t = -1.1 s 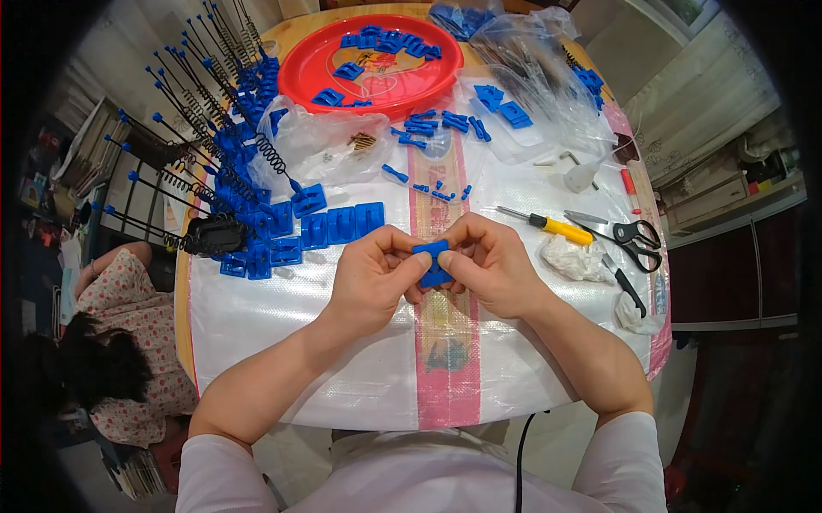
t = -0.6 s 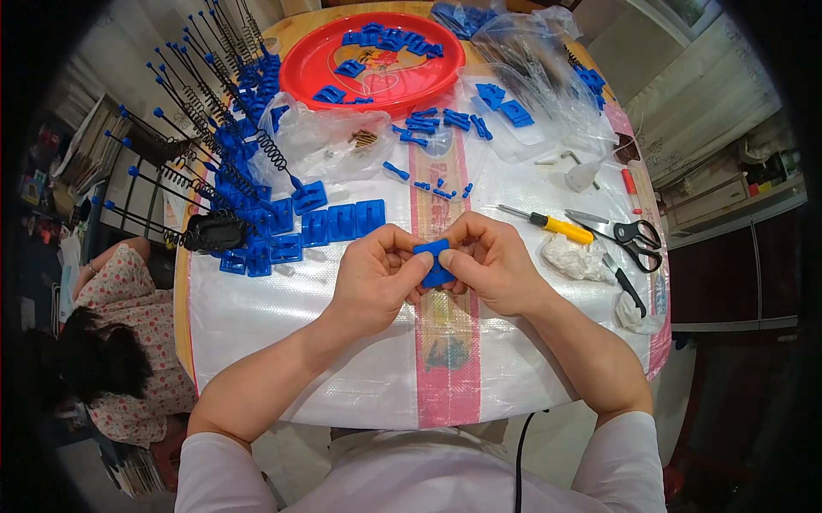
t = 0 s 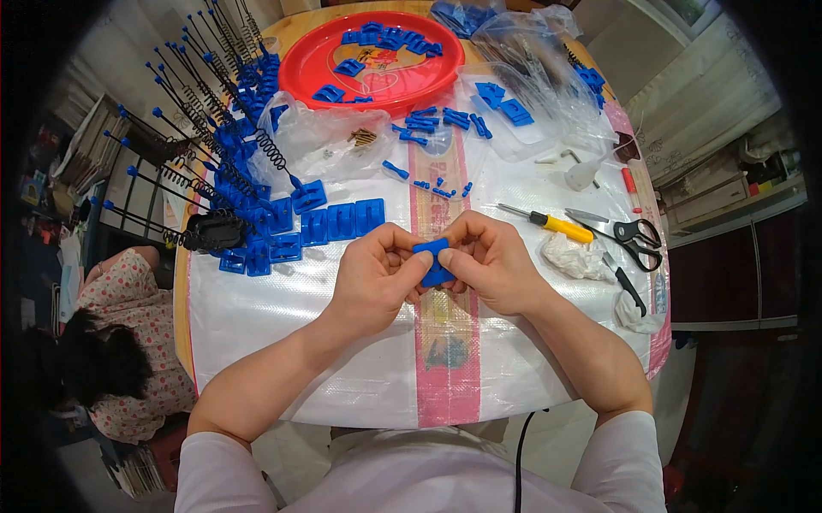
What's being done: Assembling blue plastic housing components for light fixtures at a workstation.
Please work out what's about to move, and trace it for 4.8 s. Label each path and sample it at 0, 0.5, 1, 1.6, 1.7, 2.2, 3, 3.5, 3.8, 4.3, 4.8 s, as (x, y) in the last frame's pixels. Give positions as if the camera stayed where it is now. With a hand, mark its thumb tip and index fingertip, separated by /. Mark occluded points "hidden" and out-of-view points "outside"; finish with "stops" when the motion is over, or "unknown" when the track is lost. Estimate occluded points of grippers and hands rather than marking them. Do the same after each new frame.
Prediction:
blue plastic housing: (434, 260) (434, 264) (434, 264) (423, 239) (424, 239) (431, 241) stops
left hand: (428, 256)/(427, 251) (428, 254)/(429, 240) (428, 255)/(429, 241) (418, 240)/(417, 223) (420, 242)/(417, 224) (421, 245)/(431, 221) stops
right hand: (443, 254)/(445, 250) (445, 242)/(445, 252) (446, 239)/(444, 253) (441, 245)/(443, 238) (443, 245)/(445, 237) (444, 247)/(447, 233) stops

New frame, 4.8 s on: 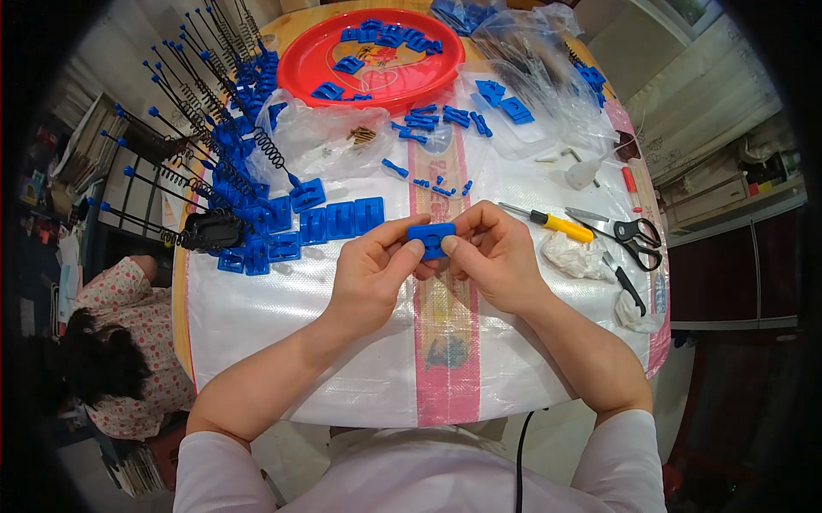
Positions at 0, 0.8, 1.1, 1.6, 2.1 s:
right hand: (448, 242)/(453, 233) (443, 245)/(442, 238) stops

